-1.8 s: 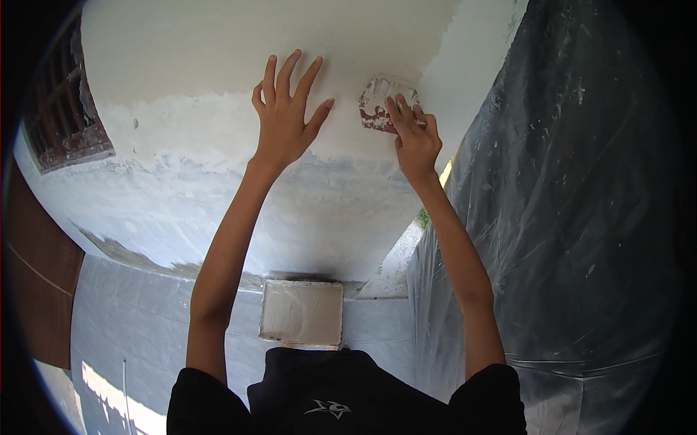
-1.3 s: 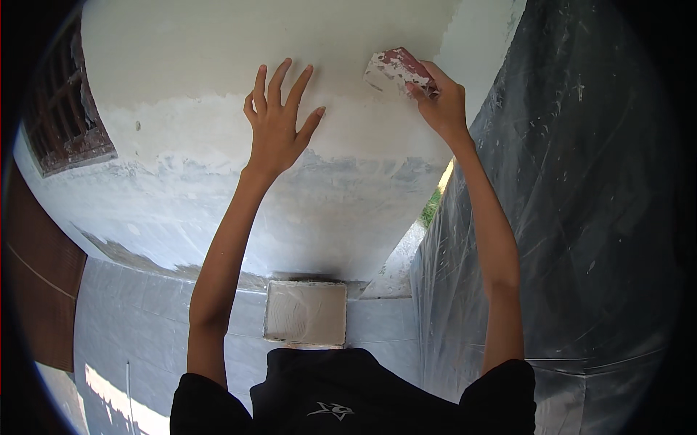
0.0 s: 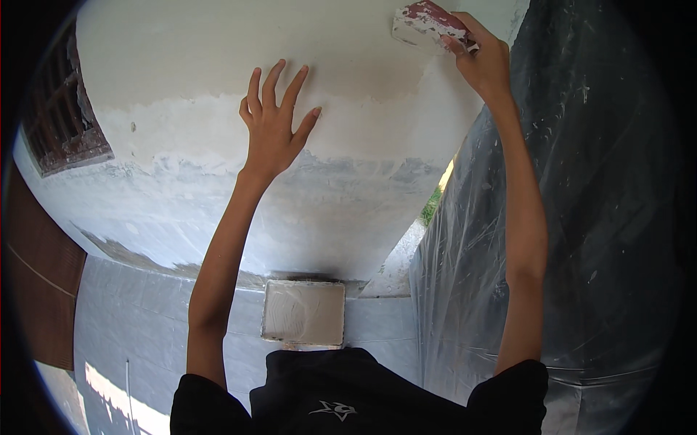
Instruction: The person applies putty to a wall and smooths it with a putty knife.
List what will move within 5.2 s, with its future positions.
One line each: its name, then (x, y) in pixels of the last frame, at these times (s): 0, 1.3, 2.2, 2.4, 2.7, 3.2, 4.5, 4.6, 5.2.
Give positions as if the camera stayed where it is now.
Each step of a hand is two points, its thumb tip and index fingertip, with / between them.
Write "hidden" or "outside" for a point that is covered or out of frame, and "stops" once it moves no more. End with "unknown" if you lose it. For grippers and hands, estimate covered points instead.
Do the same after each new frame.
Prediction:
red putty knife smeared with white putty: (429, 26) (438, 71) (478, 142) (404, 242) (326, 330) (319, 319) (288, 334) (286, 337) (291, 331)
right hand: (437, 42)/(440, 21) (434, 87)/(447, 79) (464, 160)/(483, 157) (396, 259)/(414, 251) (325, 336)/(335, 330) (318, 325)/(325, 317) (300, 334)/(289, 327) (299, 338)/(288, 332) (293, 331)/(292, 320)

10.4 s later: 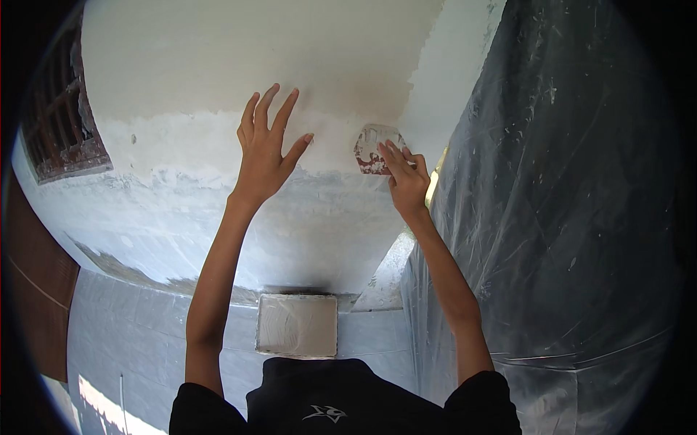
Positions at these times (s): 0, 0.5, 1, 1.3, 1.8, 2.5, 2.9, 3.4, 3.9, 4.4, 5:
red putty knife smeared with white putty: (379, 150) (385, 137) (370, 99) (369, 142) (387, 145) (400, 75) (403, 65) (411, 42) (403, 87) (393, 68) (395, 58)
right hand: (397, 167)/(383, 142) (398, 159)/(386, 133) (388, 119)/(375, 95) (386, 157)/(371, 136) (407, 155)/(395, 134) (416, 81)/(411, 62) (415, 76)/(414, 55) (417, 57)/(423, 36) (419, 78)/(414, 57) (411, 69)/(402, 49) (403, 73)/(401, 50)

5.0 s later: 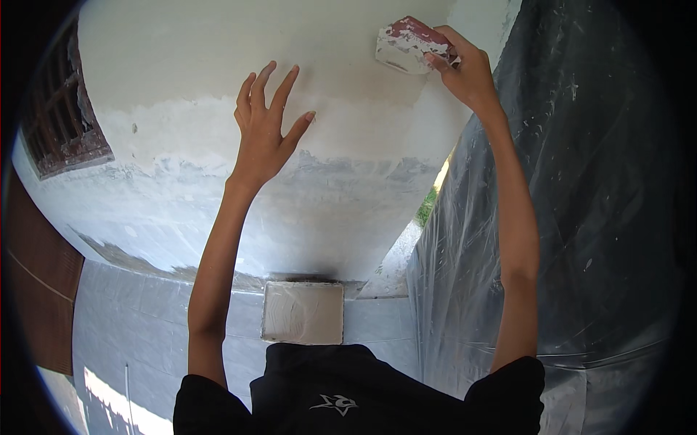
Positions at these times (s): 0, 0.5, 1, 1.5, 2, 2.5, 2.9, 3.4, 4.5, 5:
red putty knife smeared with white putty: (413, 46) (410, 52) (441, 61) (383, 194) (319, 322) (316, 331) (331, 319) (321, 312) (303, 335) (265, 310)
left hand: (311, 113)/(301, 70) (297, 122)/(284, 78) (304, 139)/(292, 95) (271, 205)/(256, 164) (237, 287)/(226, 253) (263, 334)/(259, 312) (274, 353)/(264, 327) (276, 350)/(266, 324) (279, 347)/(270, 324) (222, 326)/(212, 303)
right hand: (421, 62)/(420, 38) (425, 59)/(427, 38) (448, 75)/(460, 60) (380, 211)/(390, 204) (314, 329)/(326, 324) (313, 336)/(320, 332) (329, 326)/(336, 321) (321, 320)/(325, 312) (307, 336)/(308, 328) (264, 315)/(268, 306)

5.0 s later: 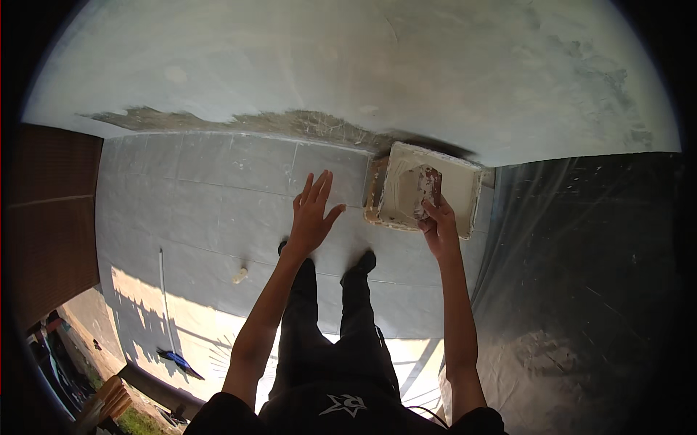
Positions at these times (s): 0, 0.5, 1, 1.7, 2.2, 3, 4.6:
red putty knife smeared with white putty: (419, 192) outside hidden hidden hidden hidden hidden
left hand: (341, 208)/(328, 173) (183, 24)/outside unknown
right hand: (423, 201)/(422, 185) outside unknown

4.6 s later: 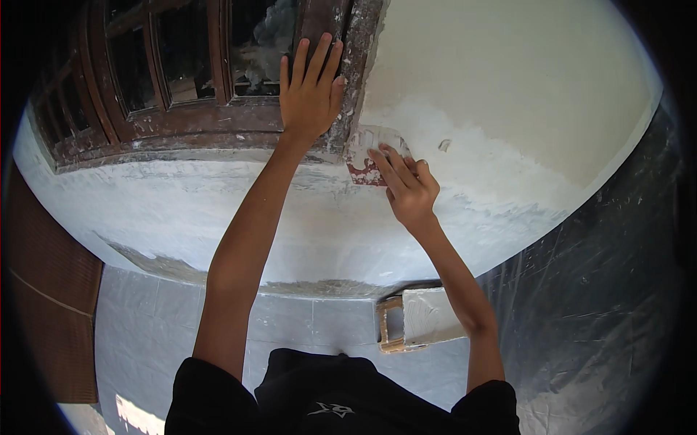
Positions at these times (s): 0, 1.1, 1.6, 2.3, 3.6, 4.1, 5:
red putty knife smeared with white putty: (376, 157) (386, 94) (387, 122) (392, 105) (406, 99) (388, 110) (449, 84)
right hand: (396, 160)/(379, 143) (399, 117)/(380, 98) (398, 136)/(385, 116) (406, 126)/(389, 103) (415, 123)/(403, 94) (398, 123)/(403, 103) (440, 96)/(451, 92)

